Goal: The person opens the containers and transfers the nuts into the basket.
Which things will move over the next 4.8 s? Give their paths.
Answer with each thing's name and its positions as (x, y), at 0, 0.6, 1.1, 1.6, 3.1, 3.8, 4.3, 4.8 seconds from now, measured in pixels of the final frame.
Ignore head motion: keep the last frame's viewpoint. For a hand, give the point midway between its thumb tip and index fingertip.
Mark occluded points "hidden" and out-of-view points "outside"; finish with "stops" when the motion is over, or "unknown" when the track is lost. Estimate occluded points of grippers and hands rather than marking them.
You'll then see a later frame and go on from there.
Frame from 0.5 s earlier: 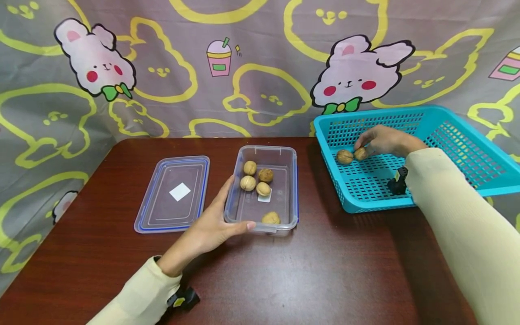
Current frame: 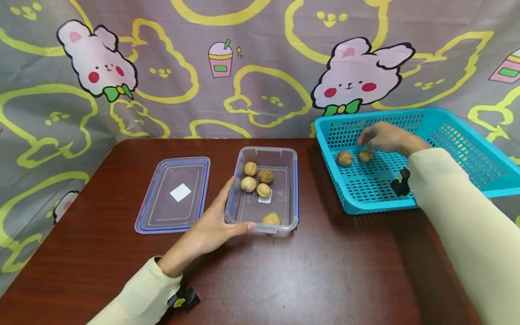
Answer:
oval golden walnut: (271, 219) (271, 219) (271, 219) (271, 219) (267, 220) (260, 216) (259, 215) (262, 199)
right hand: (365, 145) (340, 124) (298, 165) (268, 196) (256, 220) (258, 222) (256, 220) (258, 199)

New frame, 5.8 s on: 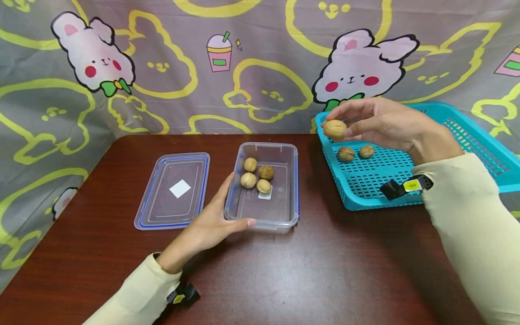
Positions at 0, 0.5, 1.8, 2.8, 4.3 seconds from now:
oval golden walnut: (335, 129) (366, 127) (382, 147) (385, 150) (385, 150)
right hand: (333, 127) (363, 123) (379, 147) (386, 138) (293, 155)

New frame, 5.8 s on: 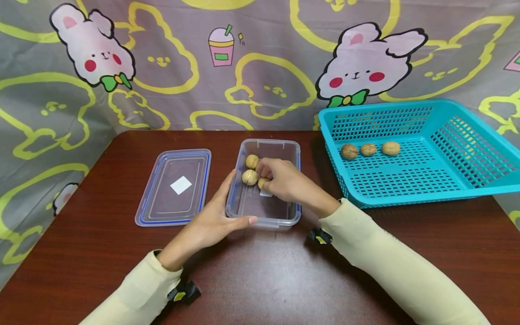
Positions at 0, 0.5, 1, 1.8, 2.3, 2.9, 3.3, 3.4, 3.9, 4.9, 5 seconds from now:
round tan walnut: (264, 183) (262, 187) (261, 191) (264, 183) (283, 164) (334, 133) (352, 129) (355, 130) (356, 149) (354, 167) (354, 167)
right hand: (260, 180) (259, 187) (259, 191) (259, 184) (278, 165) (331, 131) (349, 128) (350, 129) (352, 148) (349, 168) (349, 168)

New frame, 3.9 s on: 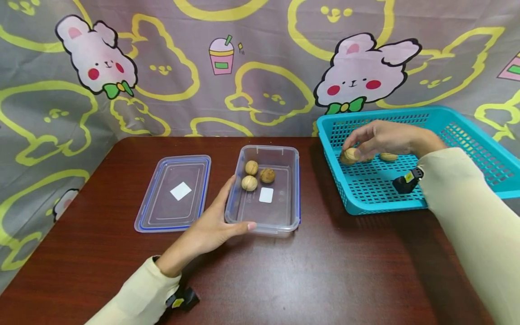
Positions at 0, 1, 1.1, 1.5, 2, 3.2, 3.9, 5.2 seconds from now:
round tan walnut: (353, 154) (352, 172) (352, 172) (357, 175) stops
right hand: (350, 153) (347, 173) (347, 173) (351, 167) (347, 140) (261, 166) (252, 178) (244, 190)

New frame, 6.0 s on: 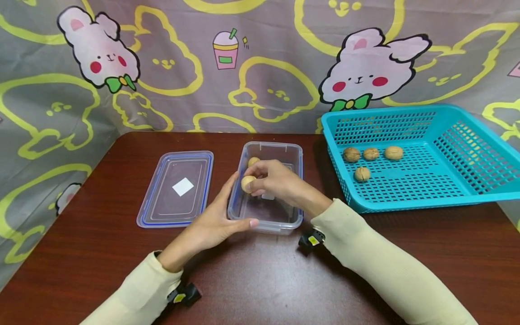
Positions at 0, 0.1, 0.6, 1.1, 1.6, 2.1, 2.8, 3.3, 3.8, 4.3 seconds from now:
pale cream walnut: (249, 184) (250, 184) (256, 178) (281, 168) (332, 143) (373, 128) (381, 146) (380, 160) (378, 167) (377, 167)
right hand: (245, 184) (245, 183) (251, 175) (278, 164) (328, 136) (374, 124) (377, 145) (378, 162) (374, 167) (374, 165)

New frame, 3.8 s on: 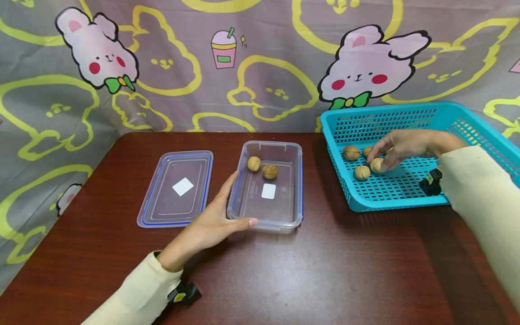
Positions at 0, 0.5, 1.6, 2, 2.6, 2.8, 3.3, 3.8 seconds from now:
right hand: (374, 165) (374, 163) (345, 128) (318, 131) (287, 145) (279, 150) (268, 158) (261, 161)

